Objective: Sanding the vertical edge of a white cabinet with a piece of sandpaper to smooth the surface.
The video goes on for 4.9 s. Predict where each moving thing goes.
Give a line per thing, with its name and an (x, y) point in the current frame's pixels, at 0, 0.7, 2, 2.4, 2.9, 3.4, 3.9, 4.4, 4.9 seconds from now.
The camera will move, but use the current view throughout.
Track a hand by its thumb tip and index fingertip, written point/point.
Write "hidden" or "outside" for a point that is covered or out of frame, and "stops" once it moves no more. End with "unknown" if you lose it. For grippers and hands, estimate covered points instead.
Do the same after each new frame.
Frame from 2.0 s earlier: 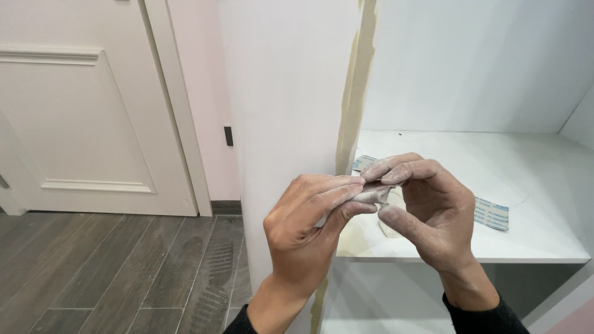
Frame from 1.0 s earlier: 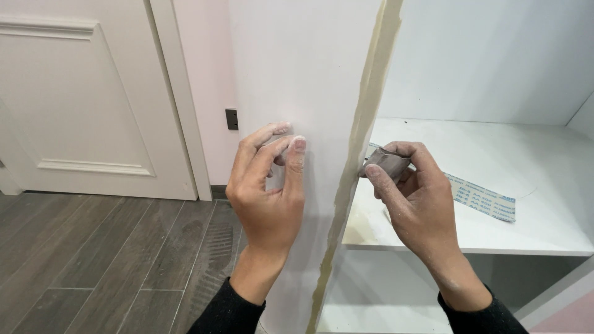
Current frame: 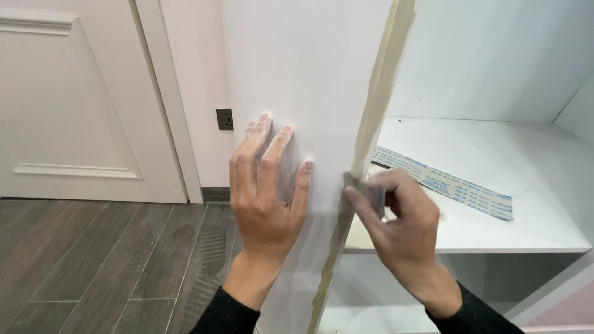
folded gray-brown sandpaper piece: (366, 193) (365, 191) (357, 197) (358, 194) (358, 187) (363, 197) (353, 210) (340, 226) (336, 227)
left hand: (303, 158)/(286, 131) (318, 161)/(289, 130) (267, 160)/(292, 135) (268, 157)/(294, 131) (280, 151)/(295, 133) (279, 155)/(295, 132) (278, 158)/(295, 132) (284, 154)/(296, 132) (291, 157)/(297, 132)
right hand: (352, 190)/(366, 194) (350, 185)/(366, 194) (348, 198)/(361, 205) (353, 194)/(364, 203) (357, 186)/(368, 195) (357, 197)/(370, 205) (349, 216)/(360, 214) (340, 237)/(351, 231) (342, 232)/(347, 229)

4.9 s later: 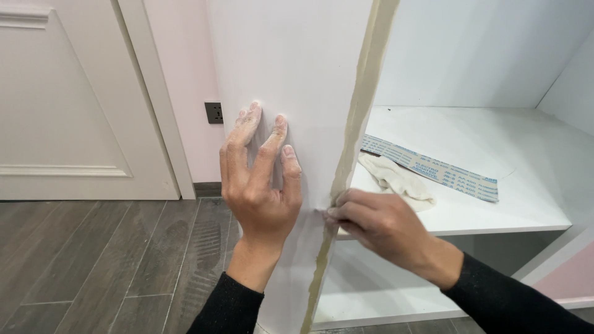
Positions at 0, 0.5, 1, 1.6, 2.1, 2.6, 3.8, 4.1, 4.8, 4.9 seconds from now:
folded gray-brown sandpaper piece: (327, 214) (346, 195) (341, 210) (340, 211) (358, 172) (360, 166) (391, 151) (372, 156) (378, 149) (348, 177)
right hand: (332, 219)/(337, 216) (346, 200)/(354, 197) (340, 213)/(351, 213) (343, 216)/(349, 214) (355, 170)/(363, 175) (357, 166)/(370, 171) (379, 150)/(387, 151) (349, 159)/(373, 163) (360, 143)/(391, 168) (332, 174)/(357, 192)

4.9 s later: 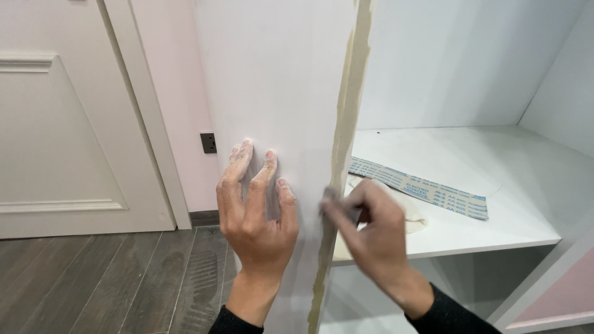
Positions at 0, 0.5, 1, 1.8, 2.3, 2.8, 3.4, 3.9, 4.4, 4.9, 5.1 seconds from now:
folded gray-brown sandpaper piece: (340, 204) (357, 183) (356, 177) (362, 181) (345, 213) (337, 219) (357, 199) (337, 199) (336, 216) (351, 179) (351, 182)
left hand: (275, 178)/(273, 156) (267, 179)/(271, 157) (256, 186)/(271, 155) (258, 188)/(271, 158) (256, 185)/(272, 155) (257, 187)/(272, 157) (256, 190)/(273, 157) (258, 189)/(271, 157) (259, 188)/(271, 156) (266, 185)/(272, 157) (267, 185)/(272, 156)
right hand: (325, 202)/(349, 218) (343, 176)/(365, 197) (342, 172)/(372, 198) (346, 175)/(371, 198) (330, 207)/(352, 226) (321, 216)/(344, 231) (344, 191)/(369, 214) (324, 194)/(355, 212) (324, 212)/(342, 226) (339, 168)/(360, 196) (336, 177)/(358, 200)

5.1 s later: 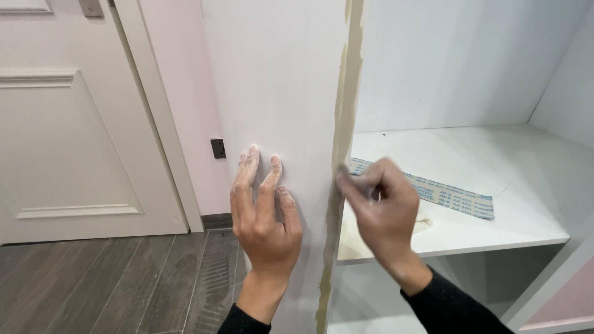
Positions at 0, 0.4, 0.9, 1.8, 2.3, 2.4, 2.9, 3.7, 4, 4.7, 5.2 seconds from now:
folded gray-brown sandpaper piece: (353, 182) (356, 178) (335, 221) (329, 233) (335, 216) (328, 237) (340, 197) (326, 236) (331, 241) (336, 209) (324, 242)
right hand: (338, 177)/(360, 199) (346, 172)/(349, 172) (331, 214)/(335, 209) (330, 228)/(332, 218) (333, 209)/(337, 204) (333, 225)/(344, 247) (340, 186)/(344, 186) (325, 228)/(326, 228) (328, 234)/(331, 233) (335, 203)/(337, 196) (319, 238)/(329, 232)

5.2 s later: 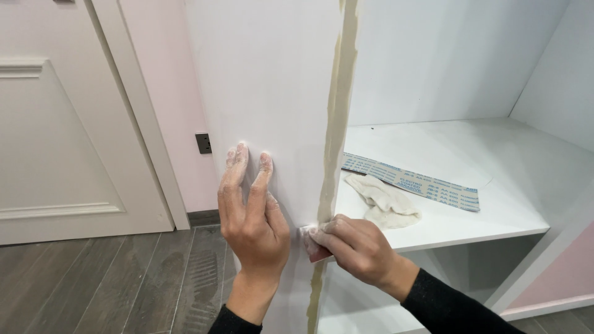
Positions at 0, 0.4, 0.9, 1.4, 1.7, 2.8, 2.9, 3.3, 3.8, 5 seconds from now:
folded gray-brown sandpaper piece: (314, 243) (326, 212) (321, 226) (326, 183) (328, 194) (331, 205) (339, 175) (327, 205) (334, 159) (336, 154)
right hand: (309, 239)/(319, 233) (329, 207)/(327, 201) (318, 213)/(323, 213) (321, 172)/(327, 172) (324, 185)/(330, 184) (327, 202)/(328, 198) (340, 160)/(343, 162) (330, 196)/(328, 200) (336, 146)/(339, 147) (340, 148)/(337, 157)

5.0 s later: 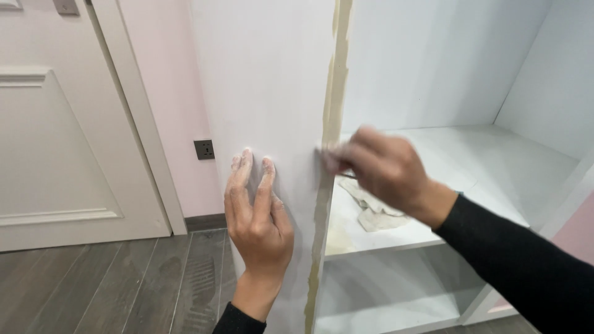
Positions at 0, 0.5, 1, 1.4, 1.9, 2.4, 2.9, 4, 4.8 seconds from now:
folded gray-brown sandpaper piece: (331, 160) (318, 230) (335, 183) (377, 158) (403, 156) (418, 139) (423, 137) (370, 157) (373, 201)
left hand: (258, 195)/(269, 163) (264, 193)/(272, 163) (267, 194)/(273, 165) (290, 194)/(296, 161) (312, 199)/(315, 170) (327, 233)/(325, 203) (328, 269)/(321, 235) (338, 269)/(329, 232) (393, 217)/(357, 176)
right hand: (335, 154)/(332, 162) (312, 229)/(317, 224) (332, 177)/(335, 173) (364, 164)/(365, 159) (394, 158)/(387, 134) (420, 135)/(409, 123) (425, 134)/(416, 122) (372, 154)/(365, 149) (372, 212)/(359, 192)

